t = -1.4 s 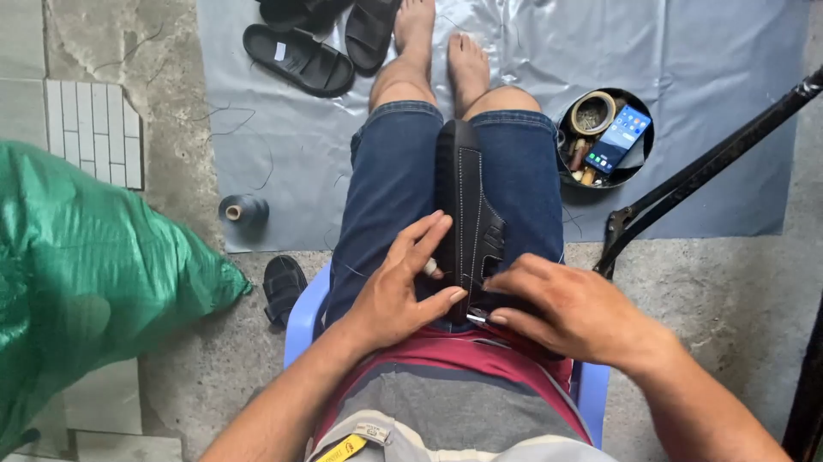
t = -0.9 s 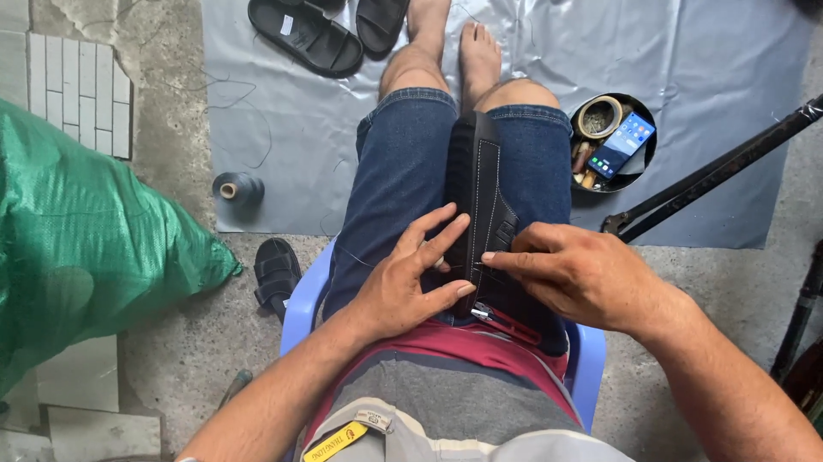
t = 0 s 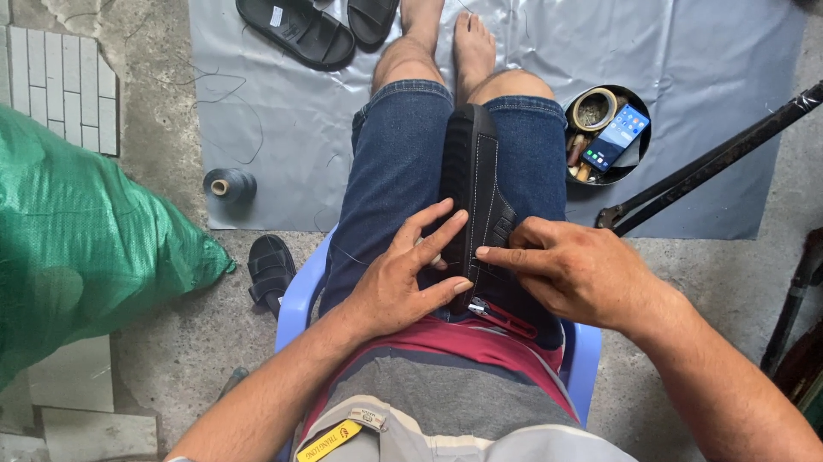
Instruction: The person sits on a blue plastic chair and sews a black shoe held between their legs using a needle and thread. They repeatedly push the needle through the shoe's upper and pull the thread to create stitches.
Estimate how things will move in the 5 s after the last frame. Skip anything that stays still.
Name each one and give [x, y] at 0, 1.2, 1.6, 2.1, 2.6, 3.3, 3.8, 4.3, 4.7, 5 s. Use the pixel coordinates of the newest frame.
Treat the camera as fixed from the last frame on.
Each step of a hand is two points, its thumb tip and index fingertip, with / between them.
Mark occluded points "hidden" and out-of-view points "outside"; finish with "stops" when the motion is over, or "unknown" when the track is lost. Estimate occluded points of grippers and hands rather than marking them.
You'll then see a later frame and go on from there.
sewing awl needle: [480, 258] [498, 256] [487, 256] [485, 261] [491, 264] [511, 279] [504, 282] [518, 262] [530, 244] [527, 249]
length of gray thread: [351, 257] [351, 257] [435, 277] [458, 271] [480, 271] [507, 271] [491, 276] [494, 276] [459, 269] [469, 259]
left hand: [465, 288]/[463, 215] [490, 287]/[483, 210] [402, 292]/[411, 285] [459, 277]/[471, 273] [441, 281]/[495, 243] [484, 283]/[487, 274] [478, 304]/[483, 297] [443, 283]/[459, 249] [413, 338]/[437, 331] [455, 280]/[474, 252]
right hand: [522, 273]/[483, 256] [514, 270]/[501, 261] [519, 275]/[496, 258] [500, 280]/[482, 258] [515, 294]/[487, 258] [521, 277]/[512, 268] [501, 293]/[501, 290] [541, 267]/[544, 235] [501, 246]/[496, 238] [502, 245]/[495, 236]

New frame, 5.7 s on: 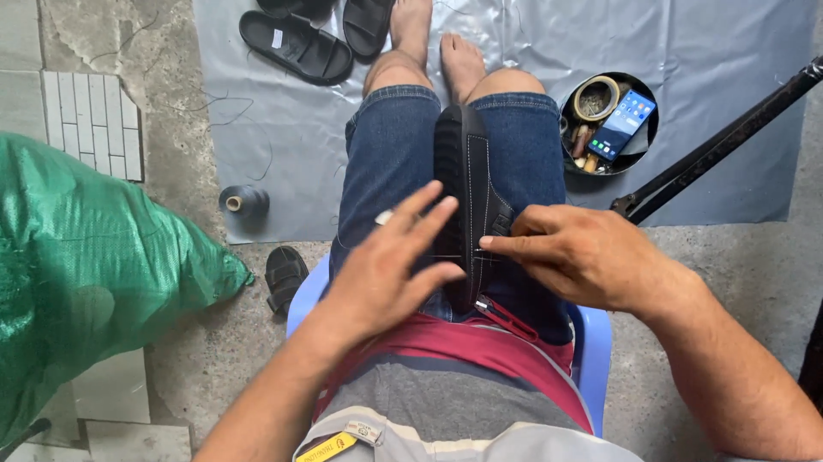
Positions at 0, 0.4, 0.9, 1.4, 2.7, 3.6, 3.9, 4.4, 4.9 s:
sewing awl needle: [481, 249] [481, 248] [479, 247] [474, 248] [518, 241] [764, 161] [506, 251] [517, 243] [485, 237]
length of gray thread: [444, 257] [444, 257] [444, 257] [444, 257] [526, 262] [492, 255] [488, 258] [466, 249] [358, 235]
left hand: [454, 270]/[450, 200] [467, 279]/[461, 199] [470, 280]/[463, 201] [474, 279]/[463, 198] [491, 280]/[493, 226] [452, 289]/[468, 278] [430, 268]/[442, 254] [455, 278]/[460, 228] [349, 206]/[335, 214]
right hand: [521, 258]/[481, 242] [522, 260]/[480, 242] [508, 259]/[480, 244] [497, 257]/[484, 247] [576, 268]/[528, 233] [691, 146]/[683, 157] [514, 247]/[502, 240] [494, 238]/[486, 231] [527, 251]/[495, 232]

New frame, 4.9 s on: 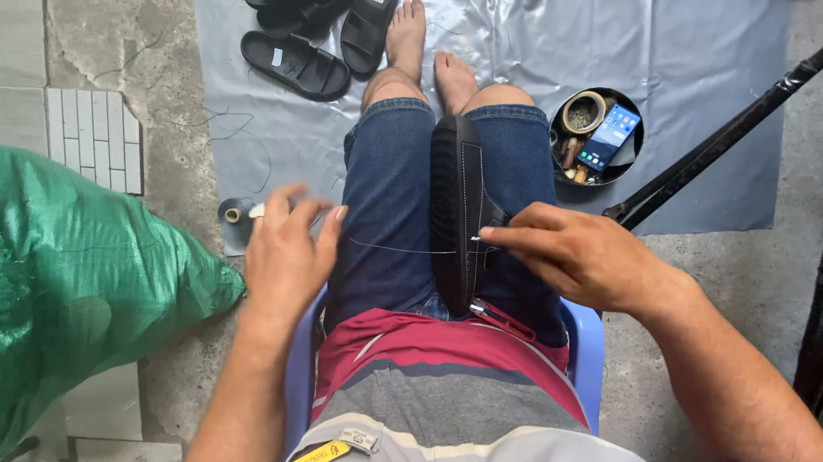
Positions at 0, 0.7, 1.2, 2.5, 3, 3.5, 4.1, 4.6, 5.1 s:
sewing awl needle: [478, 239] [474, 244] [473, 243] [464, 242] [522, 224] [517, 223] [508, 253] [512, 267] [505, 276]
length of gray thread: [405, 250] [405, 250] [405, 250] [446, 240] [520, 252] [524, 248] [482, 252] [480, 254] [487, 256]
left hand: [347, 211]/[333, 220] [464, 270]/[456, 197] [468, 269]/[457, 196] [441, 252]/[446, 233] [448, 260]/[476, 220] [489, 255]/[491, 244] [467, 246]/[474, 243] [465, 251]/[468, 248] [470, 277]/[474, 272]
right hand: [518, 251]/[487, 234] [519, 254]/[476, 241] [507, 255]/[477, 243] [490, 258]/[472, 239] [583, 244]/[537, 207] [562, 250]/[520, 213] [502, 249]/[491, 250] [487, 265]/[486, 272] [536, 265]/[535, 277]

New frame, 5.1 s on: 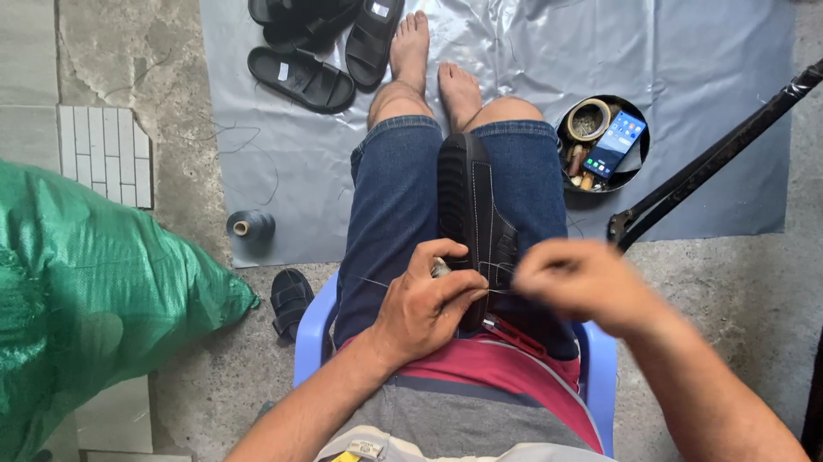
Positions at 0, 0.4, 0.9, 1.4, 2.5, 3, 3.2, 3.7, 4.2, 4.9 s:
sewing awl needle: [512, 290] [502, 274] [490, 254] [505, 263] [480, 253] [476, 253] [472, 252] [469, 250] [471, 252] [531, 264]
length of gray thread: [494, 269] [496, 272] [443, 274] [466, 260] [360, 257] [360, 257] [384, 261] [445, 270] [459, 258] [503, 247]
left hand: [477, 292]/[481, 286] [443, 281]/[453, 254] [375, 354]/[396, 353] [443, 266]/[459, 244] [471, 281]/[465, 212] [472, 281]/[460, 208] [472, 280]/[459, 207] [419, 287]/[423, 282] [444, 266]/[455, 234] [486, 260]/[488, 250]
right hand: [543, 279]/[542, 291] [529, 267]/[518, 240] [488, 246]/[481, 237] [495, 257]/[486, 250] [517, 265]/[481, 248] [507, 264]/[483, 256] [497, 264]/[478, 255] [503, 264]/[479, 250] [506, 270]/[479, 250] [530, 280]/[507, 214]

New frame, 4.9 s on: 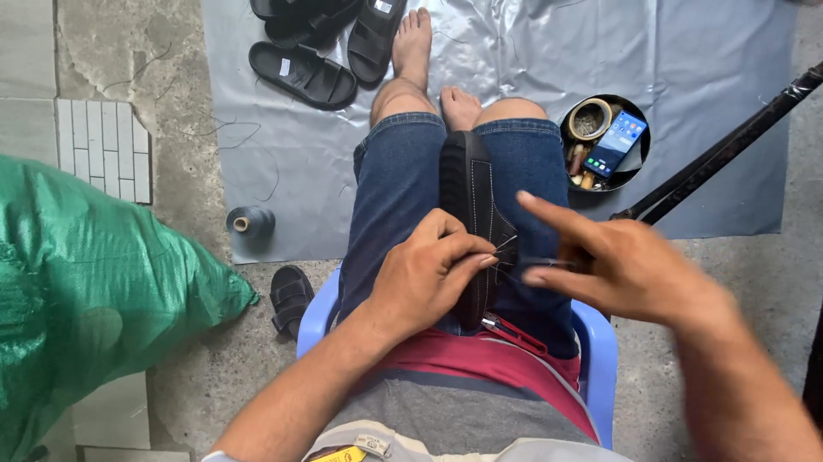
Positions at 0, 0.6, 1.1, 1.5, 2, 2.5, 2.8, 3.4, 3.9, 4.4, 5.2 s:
black sandal with white stitching: [472, 222] [473, 226] [469, 225] [466, 227] [450, 228] [460, 239] [453, 233] [453, 235] [455, 233] [462, 231] [463, 227]
sewing awl needle: [534, 262] [507, 286] [504, 252] [503, 252] [486, 249] [472, 280] [476, 277] [461, 263] [461, 258] [471, 255] [473, 251]
length of gray thread: [505, 245] [488, 263] [490, 263] [455, 255] [547, 248] stops
left hand: [489, 258]/[491, 248] [470, 290]/[477, 285] [432, 274]/[445, 256] [467, 310]/[463, 245] [478, 296]/[437, 208] [454, 322]/[439, 258] [452, 314]/[430, 248] [435, 293]/[429, 228] [448, 291]/[437, 224] [466, 287]/[456, 221] [466, 286]/[452, 210]
right hand: [533, 278]/[510, 212] [528, 280]/[522, 274] [516, 250]/[503, 241] [492, 243]/[487, 236] [485, 248]/[480, 236] [468, 289]/[465, 280] [467, 285]/[462, 273] [505, 276]/[463, 256] [507, 270]/[463, 252] [499, 267]/[474, 250] [505, 266]/[478, 254]

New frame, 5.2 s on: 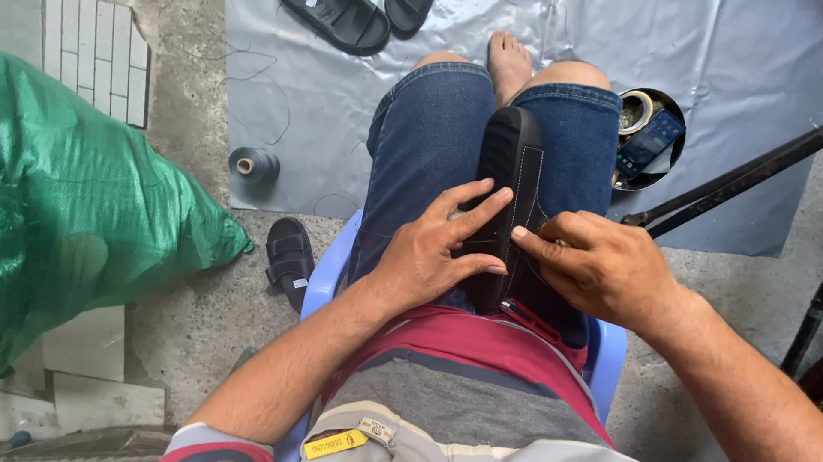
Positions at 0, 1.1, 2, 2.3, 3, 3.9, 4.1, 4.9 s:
sewing awl needle: [513, 235] [501, 231] [501, 231] [519, 236] [550, 230] hidden hidden [550, 234]
length of gray thread: [476, 243] [460, 248] [486, 231] [506, 242] [551, 266] [522, 255] [545, 245] [493, 235]
left hand: [505, 271]/[507, 187] [430, 263]/[435, 260] [477, 238]/[500, 180] [478, 246]/[531, 208] [516, 277]/[525, 212] [492, 281]/[500, 275] [464, 261]/[490, 236] [475, 247]/[501, 217]
right hand: [544, 255]/[520, 239] [531, 251]/[514, 233] [529, 255]/[511, 231] [543, 269]/[517, 232] [600, 274]/[559, 224] [645, 219]/[638, 227] [642, 205]/[639, 186] [532, 227]/[530, 218]

